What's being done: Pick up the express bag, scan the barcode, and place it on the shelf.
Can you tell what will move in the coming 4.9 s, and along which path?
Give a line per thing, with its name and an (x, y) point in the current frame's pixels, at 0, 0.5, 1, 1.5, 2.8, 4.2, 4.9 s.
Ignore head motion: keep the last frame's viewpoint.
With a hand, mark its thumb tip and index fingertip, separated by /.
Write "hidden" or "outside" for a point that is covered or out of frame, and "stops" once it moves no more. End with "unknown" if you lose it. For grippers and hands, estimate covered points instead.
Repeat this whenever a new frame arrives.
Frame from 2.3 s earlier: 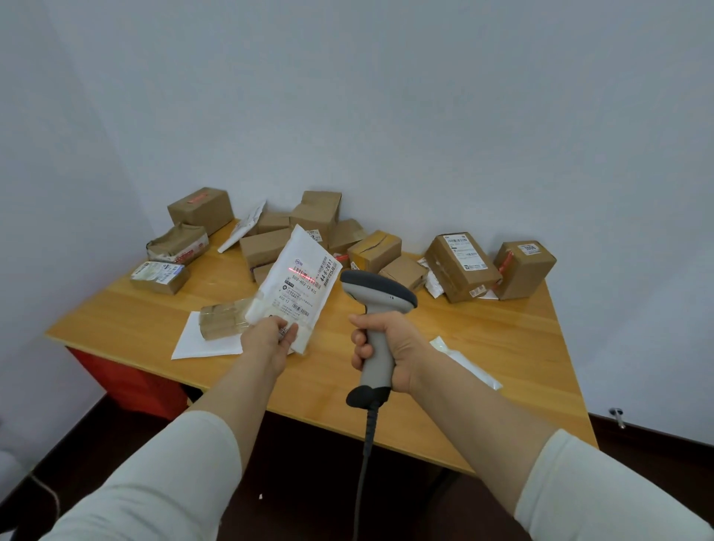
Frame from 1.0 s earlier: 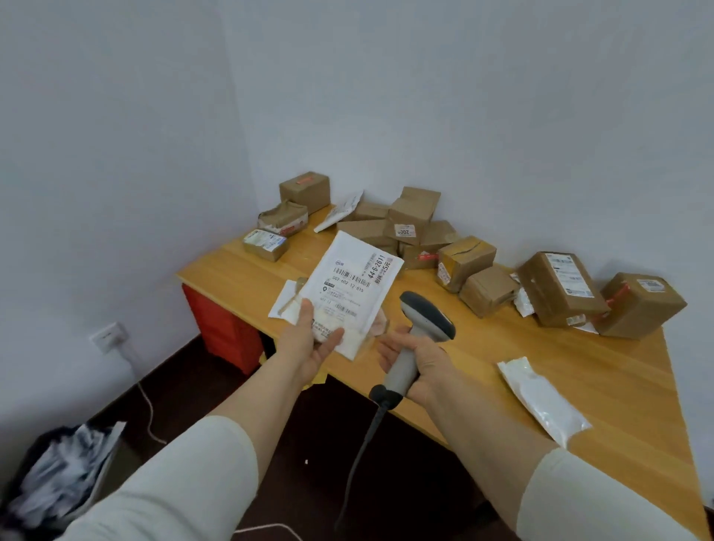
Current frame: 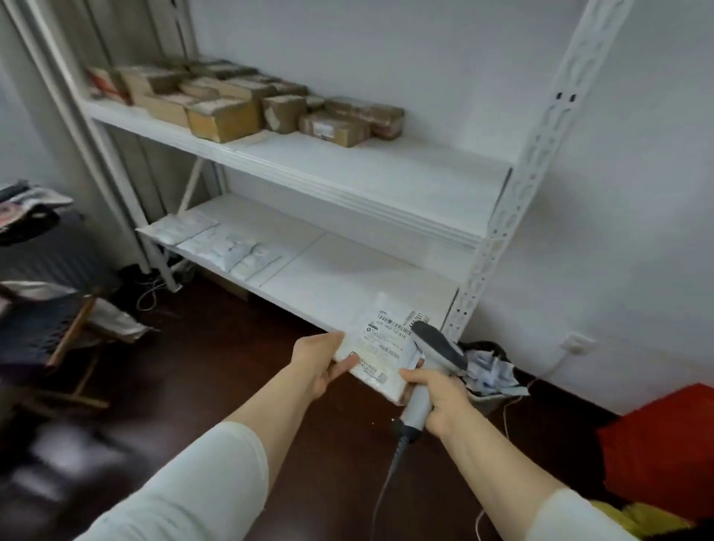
gray barcode scanner: (427, 374) (292, 304) (285, 267) (275, 271) (296, 264) hidden hidden
flat white express bag: (385, 344) (237, 283) (253, 248) (247, 255) (252, 234) hidden hidden
left hand: (348, 339)/(351, 340) (193, 289)/(199, 299) (210, 257)/(211, 261) (215, 269)/(216, 274) (243, 247)/(242, 253) outside outside
right hand: (393, 381)/(400, 372) (266, 313)/(279, 309) (268, 273)/(277, 273) (263, 277)/(268, 274) (282, 265)/(286, 266) unknown

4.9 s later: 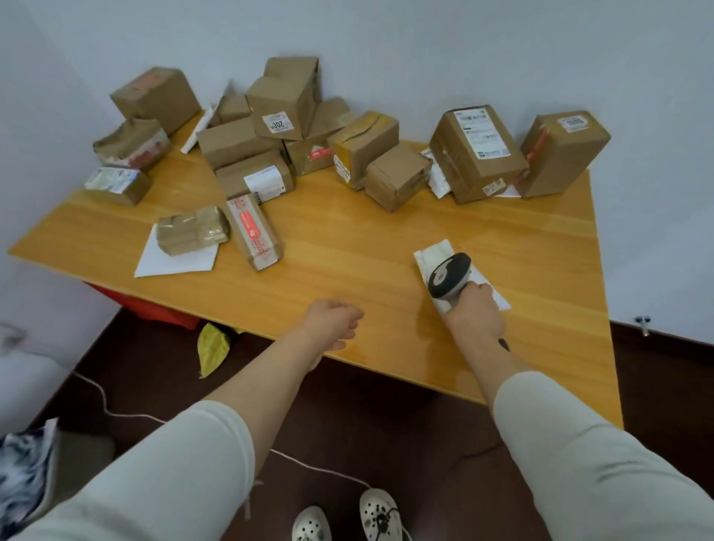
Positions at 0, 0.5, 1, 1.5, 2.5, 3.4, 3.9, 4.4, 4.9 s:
gray barcode scanner: (453, 283) (462, 286) (419, 309) (356, 271) (275, 311) (261, 303) (261, 280) (142, 386) outside
small crinkled white express bag: (460, 279) (446, 290) (368, 330) (218, 278) (149, 319) (129, 314) (119, 311) (15, 501) outside
left hand: (360, 309)/(355, 313) (359, 306)/(355, 307) (350, 331)/(365, 279) (238, 280)/(238, 268) (185, 312)/(182, 298) (163, 310)/(166, 290) (176, 307)/(170, 295) (80, 466)/(79, 456) outside
right hand: (453, 308)/(466, 297) (464, 309)/(466, 308) (393, 336)/(403, 325) (305, 272)/(319, 278) (227, 331)/(240, 337) (206, 324)/(223, 324) (207, 298)/(218, 298) (105, 434)/(113, 403) outside

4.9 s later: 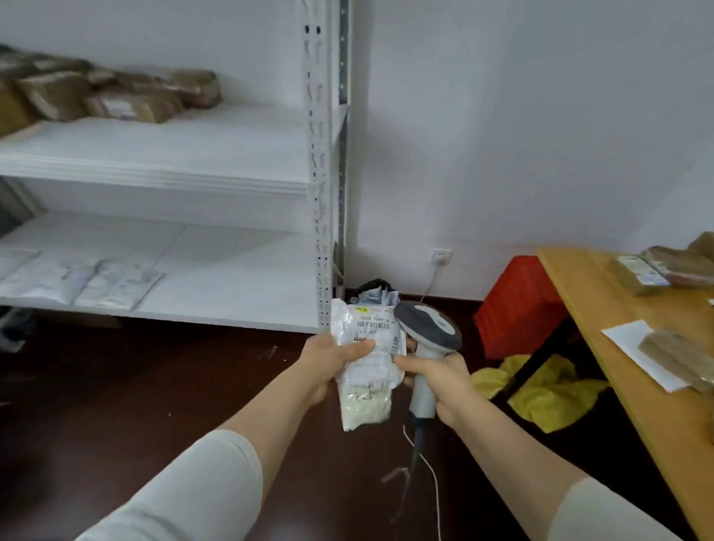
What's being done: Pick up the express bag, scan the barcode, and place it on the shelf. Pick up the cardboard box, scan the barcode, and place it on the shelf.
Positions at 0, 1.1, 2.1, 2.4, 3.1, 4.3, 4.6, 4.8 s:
gray barcode scanner: (427, 351) (170, 280) (163, 291) (156, 285) (166, 269) (433, 389) outside outside
small crinkled white express bag: (366, 360) (126, 279) (133, 290) (128, 287) (100, 252) hidden hidden hidden
left hand: (374, 351)/(369, 345) (89, 291)/(89, 293) (93, 311)/(93, 309) (92, 311)/(91, 309) (103, 272)/(104, 272) (366, 319)/(359, 313) (631, 448)/(632, 446) outside
right hand: (390, 366)/(398, 351) (146, 291)/(159, 284) (150, 297)/(154, 297) (141, 293)/(149, 290) (148, 274)/(155, 278) (408, 379)/(402, 379) (685, 523)/(673, 521) outside

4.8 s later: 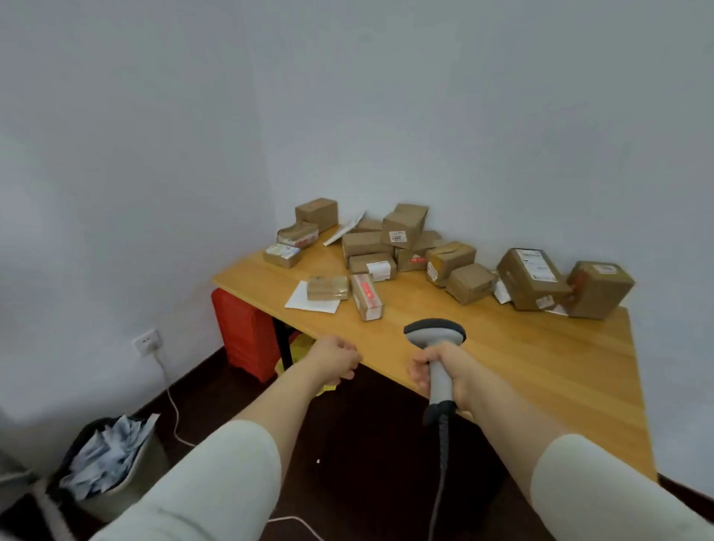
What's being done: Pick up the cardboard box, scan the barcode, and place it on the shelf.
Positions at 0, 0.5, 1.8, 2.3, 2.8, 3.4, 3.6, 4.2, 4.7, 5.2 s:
gray barcode scanner: (437, 359) (475, 284) (461, 250) (481, 287) (491, 302) (489, 313) (491, 316) (486, 296) (495, 256) (501, 242)
creased cardboard box with 200 sticker: (404, 224) (404, 224) (420, 212) (449, 282) (448, 303) (451, 319) (447, 321) (450, 293) (436, 261) (428, 256)
left hand: (359, 353)/(358, 353) (398, 274)/(391, 275) (418, 212)/(411, 218) (434, 280)/(438, 296) (452, 298)/(445, 303) (449, 297)/(454, 291) (424, 289)/(409, 275) (456, 291)/(430, 287) (443, 266)/(408, 246) (435, 262)/(402, 241)
right hand: (412, 365)/(411, 363) (452, 283)/(451, 287) (444, 249)/(444, 252) (461, 287)/(463, 289) (471, 302)/(471, 302) (473, 317)/(479, 315) (478, 322)/(482, 320) (468, 301)/(475, 296) (475, 258)/(478, 258) (480, 246)/(489, 244)

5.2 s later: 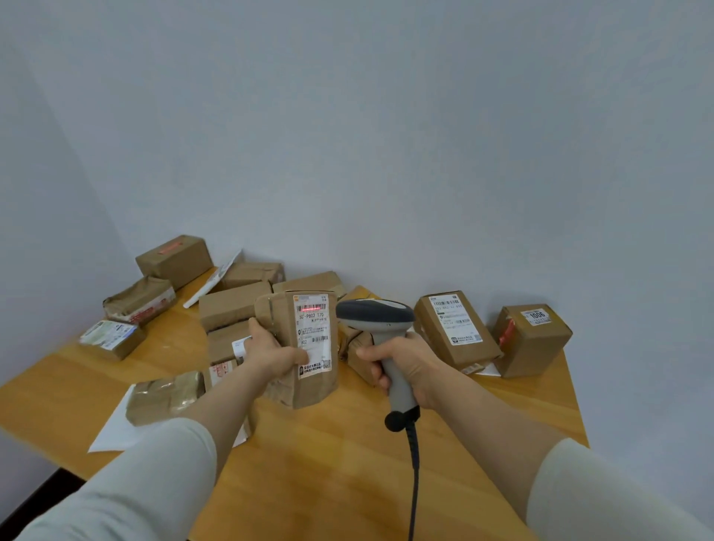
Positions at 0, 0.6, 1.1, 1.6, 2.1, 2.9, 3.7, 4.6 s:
gray barcode scanner: (388, 349) (390, 347) (387, 355) (392, 359) (373, 357) outside hidden hidden
creased cardboard box with 200 sticker: (299, 347) (294, 346) (292, 352) (285, 357) (277, 374) hidden hidden hidden
left hand: (307, 360)/(258, 324) (304, 359)/(253, 322) (299, 362)/(251, 327) (294, 368)/(245, 330) (283, 389)/(246, 361) outside unknown
right hand: (356, 357)/(368, 357) (355, 356)/(368, 357) (354, 364)/(365, 364) (357, 368)/(370, 368) (339, 365)/(341, 361) outside unknown

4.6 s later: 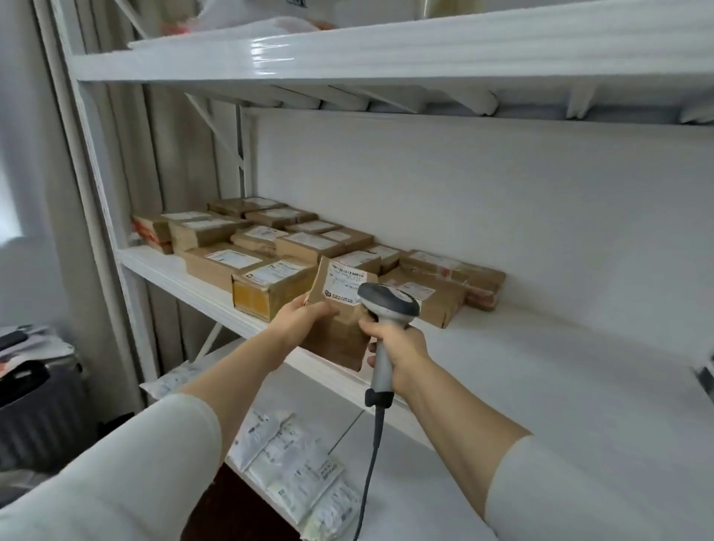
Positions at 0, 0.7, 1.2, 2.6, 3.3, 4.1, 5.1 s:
gray barcode scanner: (386, 331) (342, 315) (432, 368) hidden hidden hidden hidden
creased cardboard box with 200 sticker: (338, 311) (307, 282) (311, 288) hidden hidden hidden hidden
left hand: (337, 305)/(333, 304) (311, 308)/(321, 281) (380, 338)/(411, 308) unknown
right hand: (355, 319)/(368, 327) (318, 311)/(327, 311) (407, 357)/(411, 355) unknown

